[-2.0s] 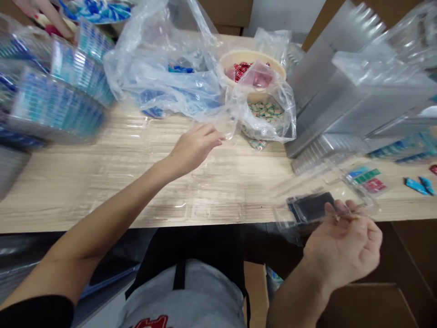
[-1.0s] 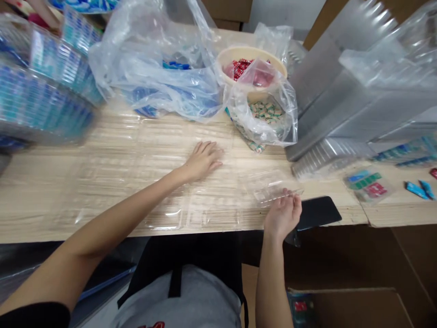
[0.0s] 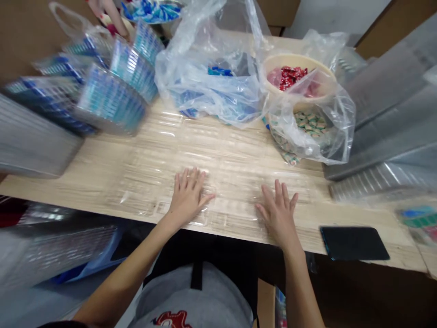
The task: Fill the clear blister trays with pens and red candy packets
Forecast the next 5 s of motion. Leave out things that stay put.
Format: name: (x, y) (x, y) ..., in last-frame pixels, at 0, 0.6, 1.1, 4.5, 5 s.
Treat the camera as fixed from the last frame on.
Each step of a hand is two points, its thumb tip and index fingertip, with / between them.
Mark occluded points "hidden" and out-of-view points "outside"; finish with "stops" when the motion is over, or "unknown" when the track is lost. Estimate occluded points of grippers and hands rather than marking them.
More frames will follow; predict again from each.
left hand: (212, 194)/(204, 173) (193, 167)/(192, 155) (170, 143)/(171, 141) unknown
right hand: (259, 204)/(261, 188) (268, 204)/(271, 190) (278, 220)/(279, 211) unknown

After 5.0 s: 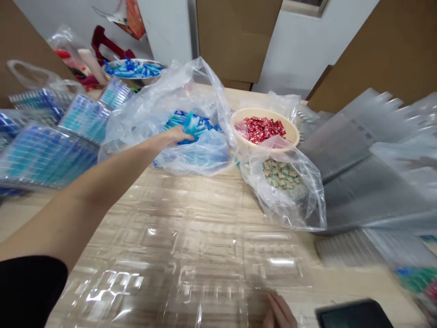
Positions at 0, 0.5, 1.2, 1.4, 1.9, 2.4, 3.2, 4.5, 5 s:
blue and teal pen: hidden hidden hidden hidden hidden outside (57, 309) (127, 268) (127, 268)
blue and teal pen: hidden hidden hidden hidden hidden (193, 323) (98, 274) (152, 205) (154, 209)
uncapped blue and teal pen: hidden hidden hidden hidden (211, 311) outside outside (195, 290) (165, 292)
blue and teal pen: hidden hidden hidden hidden hidden hidden outside (203, 296) (175, 298)
blue and teal pen: hidden hidden hidden hidden (222, 314) outside outside (212, 295) (189, 295)
blue and teal pen: hidden hidden hidden (198, 310) (187, 327) outside outside (189, 306) (150, 304)
left hand: (194, 138)/(192, 133) (204, 135)/(204, 137) (201, 262)/(222, 244) (188, 269)/(200, 235) (198, 319)/(193, 318) outside/(185, 321) (59, 293)/(66, 275) (141, 205)/(141, 205) (153, 286)/(154, 284)

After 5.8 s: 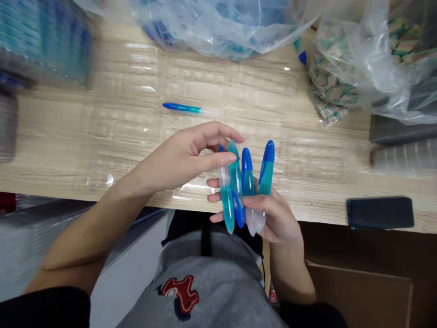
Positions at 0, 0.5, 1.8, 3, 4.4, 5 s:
uncapped blue and teal pen: (236, 183) (201, 118) (199, 56) stops
blue and teal pen: (249, 190) (249, 187) (260, 185) (139, 55) (128, 28) (119, 58)
blue and teal pen: (226, 191) (231, 193) (238, 194) (237, 195) (233, 193) (232, 197)
left hand: (228, 147)/(231, 135) (219, 131)/(230, 132) (253, 168)/(259, 166) (137, 63)/(149, 70) (125, 33)/(128, 30) (115, 58)/(124, 54)
right hand: (239, 196)/(224, 178) (234, 190)/(224, 179) (238, 194)/(228, 180) (240, 187)/(229, 171) (234, 188)/(227, 180) (232, 192)/(226, 182)

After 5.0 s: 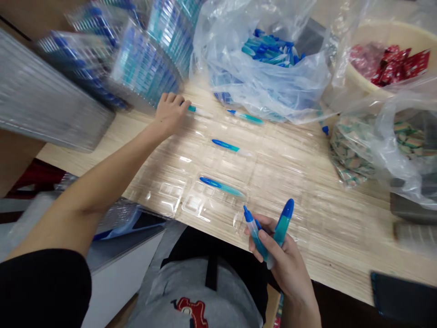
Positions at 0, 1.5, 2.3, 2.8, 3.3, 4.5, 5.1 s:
blue and teal pen: (195, 109) (201, 100) stops
blue and teal pen: (281, 231) (273, 220) (258, 205) (248, 206) (182, 120) (191, 125) (188, 131)
blue and teal pen: (256, 233) (244, 210) (248, 228) (257, 223) (260, 224) (254, 218) (248, 212)
blue pen cap: (258, 225) (252, 214) (255, 222) (263, 222) (270, 223) (262, 216) (256, 209)
left hand: (192, 109)/(196, 106) (211, 128)/(217, 127) (254, 198)/(258, 195) (230, 202)/(235, 194) (174, 120)/(179, 117) (188, 128)/(186, 124) (184, 124)/(183, 121)
right hand: (258, 228)/(251, 217) (247, 224)/(245, 204) (256, 229)/(241, 222) (261, 227)/(261, 212) (262, 224)/(260, 216) (256, 217)/(254, 208) (250, 213)/(249, 205)

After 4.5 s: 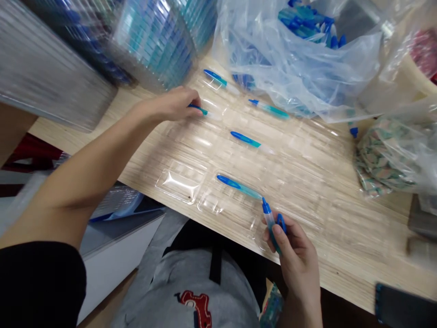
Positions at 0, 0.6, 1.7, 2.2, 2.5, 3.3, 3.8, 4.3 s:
blue and teal pen: (203, 112) (201, 119) stops
blue and teal pen: (272, 226) (267, 220) (233, 211) (241, 256) (252, 271) (255, 277) (248, 256) (173, 166)
blue pen cap: (281, 224) (276, 218) (256, 223) (313, 276) (307, 293) (288, 292) (270, 250) (154, 162)
left hand: (200, 114)/(199, 110) (198, 110)/(197, 107) (231, 212)/(242, 207) (244, 272)/(257, 260) (253, 290)/(279, 283) (258, 291)/(279, 289) (250, 262)/(257, 255) (167, 160)/(165, 148)
right hand: (274, 225)/(271, 214) (268, 220)/(267, 210) (256, 228)/(250, 213) (294, 283)/(326, 274) (293, 301)/(324, 301) (278, 304)/(281, 296) (258, 254)/(255, 249) (248, 232)/(245, 215)

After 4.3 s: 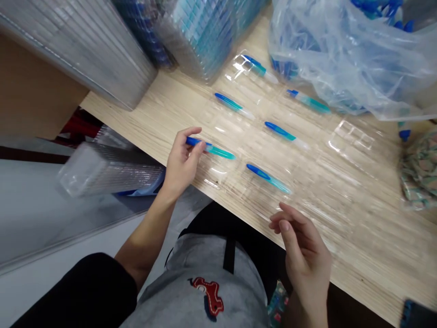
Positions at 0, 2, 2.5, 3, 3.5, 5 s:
blue and teal pen: (211, 149) (221, 155) stops
blue pen cap: (195, 143) hidden (222, 149) (222, 149) (222, 149) hidden
blue and teal pen: hidden hidden outside (412, 236) (388, 208) (392, 137)
blue and teal pen: hidden hidden outside (430, 244) (405, 234) outside
left hand: (206, 144)/(204, 132) (352, 57)/(358, 48) outside outside/(372, 269) (399, 225)/(408, 190) (292, 101)/(289, 97)

